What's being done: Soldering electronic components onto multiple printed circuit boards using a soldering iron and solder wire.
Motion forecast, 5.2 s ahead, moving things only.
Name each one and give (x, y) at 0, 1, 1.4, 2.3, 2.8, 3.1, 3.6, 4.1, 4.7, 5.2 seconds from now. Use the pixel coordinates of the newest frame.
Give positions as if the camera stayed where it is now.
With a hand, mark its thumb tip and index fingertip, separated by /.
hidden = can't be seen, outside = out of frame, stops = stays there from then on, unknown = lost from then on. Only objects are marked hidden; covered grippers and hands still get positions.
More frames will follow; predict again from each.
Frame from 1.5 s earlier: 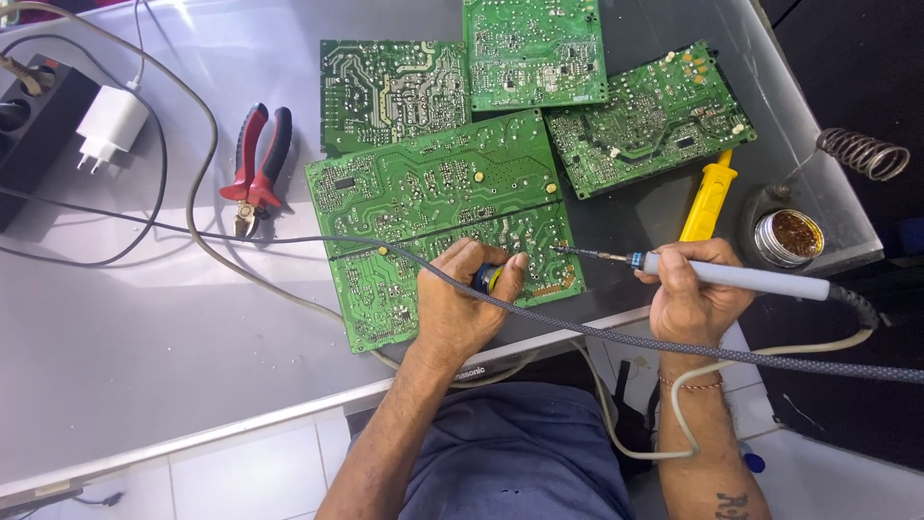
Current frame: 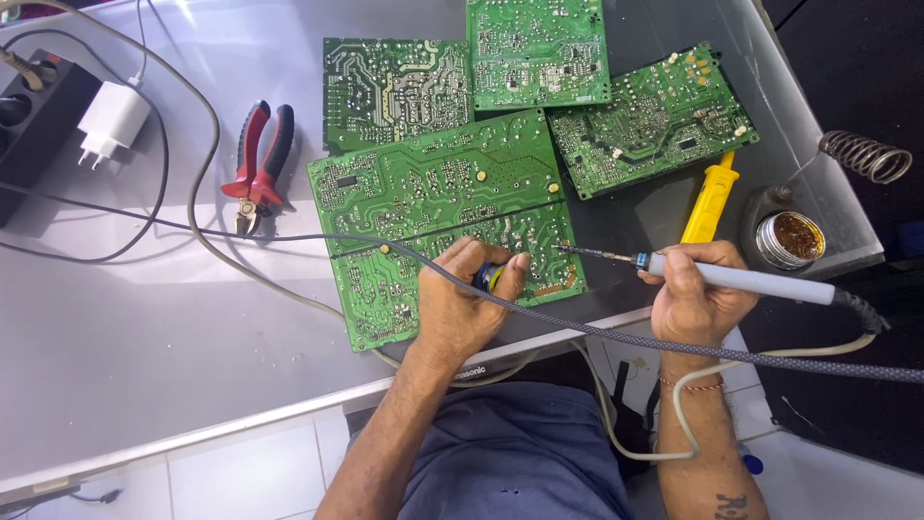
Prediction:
soldering iron with grey handle: (719, 274) (726, 282) (725, 281) (725, 281) (725, 280) (726, 282) (727, 282) (728, 282) (721, 276) (735, 290)
left hand: (523, 256)/(509, 268) (535, 267)/(518, 273) (536, 266)/(519, 275) (537, 264)/(520, 272) (537, 264)/(520, 273) (538, 266)/(518, 274) (539, 267)/(519, 274) (537, 266)/(520, 273) (532, 257)/(519, 258) (535, 273)/(520, 278)
right hand: (673, 258)/(671, 258) (681, 262)/(682, 268) (680, 261)/(679, 269) (680, 260)/(679, 265) (680, 260)/(680, 266) (681, 261)/(679, 268) (681, 262)/(683, 270) (682, 261)/(683, 270) (677, 256)/(677, 261) (691, 269)/(696, 275)

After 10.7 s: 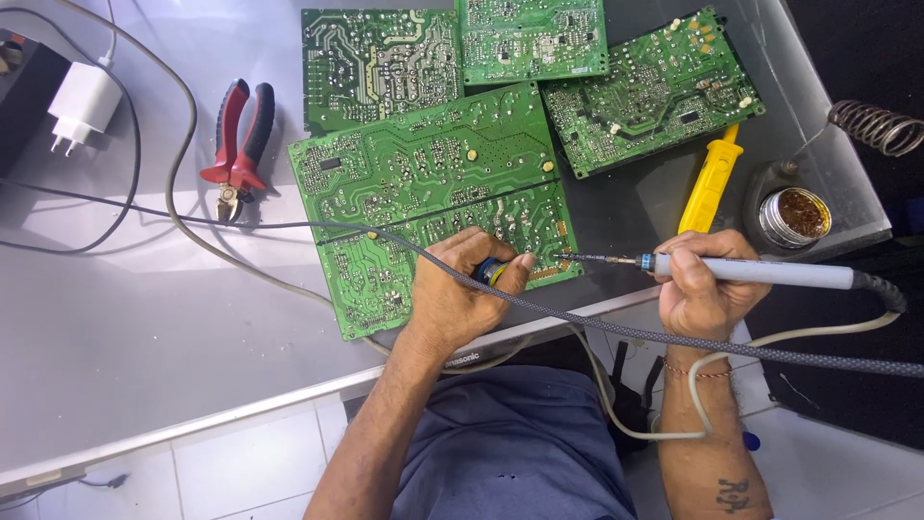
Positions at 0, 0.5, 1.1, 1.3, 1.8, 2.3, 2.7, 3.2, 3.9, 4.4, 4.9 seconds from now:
blue and yellow solder wire spool: (491, 272) (493, 273) (492, 273) (493, 272) (491, 272) (492, 271) (490, 271) (478, 270) (482, 273) (467, 273) (456, 290)
left hand: (528, 259)/(512, 269) (530, 259)/(512, 271) (530, 259)/(513, 270) (530, 261)/(514, 271) (531, 260)/(512, 271) (530, 258)/(511, 269) (528, 259)/(512, 269) (508, 253)/(494, 268) (511, 263)/(496, 275) (499, 260)/(486, 274) (482, 272)/(473, 287)

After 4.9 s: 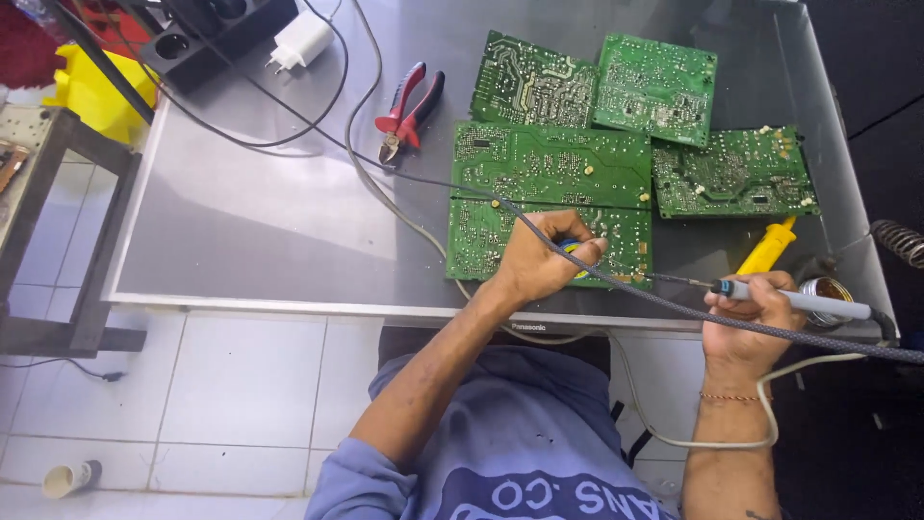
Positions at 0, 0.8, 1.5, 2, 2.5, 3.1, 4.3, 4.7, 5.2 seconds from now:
soldering iron with grey handle: (777, 298) (801, 300) (731, 254) (725, 252) (705, 262) (672, 277) (663, 279) (654, 284) (648, 283)
blue and yellow solder wire spool: (573, 253) (483, 257) (474, 255) (479, 258) (446, 278) (447, 286) (473, 292) (461, 295) (466, 295)
left hand: (602, 244)/(587, 256) (486, 234)/(481, 247) (479, 228)/(476, 238) (488, 231)/(482, 242) (454, 253)/(450, 262) (462, 264)/(456, 274) (494, 273)/(483, 282) (490, 281)/(475, 290) (493, 278)/(483, 287)
right hand: (755, 285)/(754, 291) (786, 289)/(774, 299) (719, 242)/(712, 247) (711, 238)/(703, 242) (690, 250)/(684, 251) (644, 264)/(646, 264) (634, 264)/(638, 269) (625, 270)/(629, 275) (620, 267)/(626, 276)

